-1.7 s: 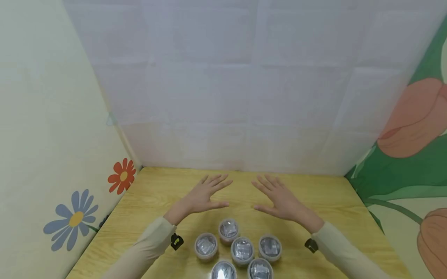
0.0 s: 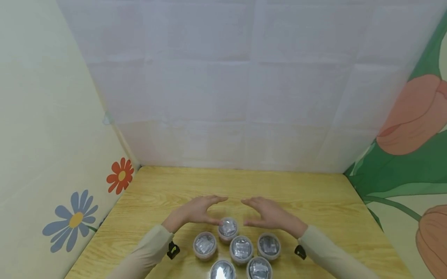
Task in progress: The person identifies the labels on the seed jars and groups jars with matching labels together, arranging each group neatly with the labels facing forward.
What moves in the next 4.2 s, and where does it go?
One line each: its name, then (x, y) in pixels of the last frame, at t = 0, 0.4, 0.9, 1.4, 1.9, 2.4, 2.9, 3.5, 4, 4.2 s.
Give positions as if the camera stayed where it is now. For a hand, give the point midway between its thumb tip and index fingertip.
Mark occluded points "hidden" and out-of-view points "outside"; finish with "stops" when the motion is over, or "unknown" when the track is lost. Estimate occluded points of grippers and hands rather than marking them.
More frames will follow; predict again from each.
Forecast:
clear lidded seed jar with red label: (228, 229) (228, 229) (228, 229) (228, 229) (228, 229) (228, 228) (229, 225) (229, 218) (233, 214) (234, 211)
left hand: (217, 210) (217, 215) (218, 219) (218, 223) (218, 225) (219, 228) (220, 225) (220, 219) (224, 214) (225, 211)
right hand: (235, 212) (234, 216) (233, 220) (232, 225) (228, 228) (226, 229) (226, 225) (225, 220) (227, 214) (228, 211)

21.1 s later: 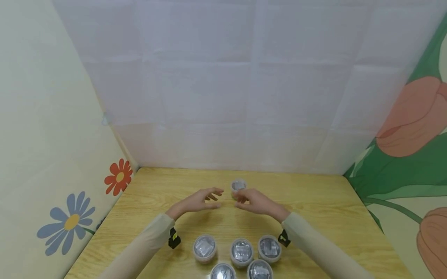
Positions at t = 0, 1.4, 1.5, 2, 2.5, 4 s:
left hand: (214, 197) (209, 206) (209, 206) (207, 210) (205, 213) (198, 233)
right hand: (226, 201) (217, 213) (216, 213) (214, 218) (213, 223) (209, 234)

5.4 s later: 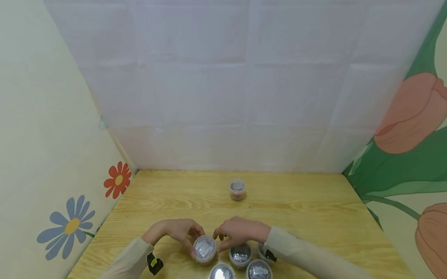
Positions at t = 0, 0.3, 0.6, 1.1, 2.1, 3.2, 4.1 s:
clear lidded seed jar with foil packet: (204, 249) (206, 247) (206, 244) (209, 234) (215, 224) (224, 218) (232, 212)
left hand: (192, 247) (195, 245) (195, 242) (197, 233) (204, 225) (212, 220) (221, 213)
right hand: (208, 245) (210, 243) (210, 241) (211, 230) (212, 224) (218, 219) (226, 210)

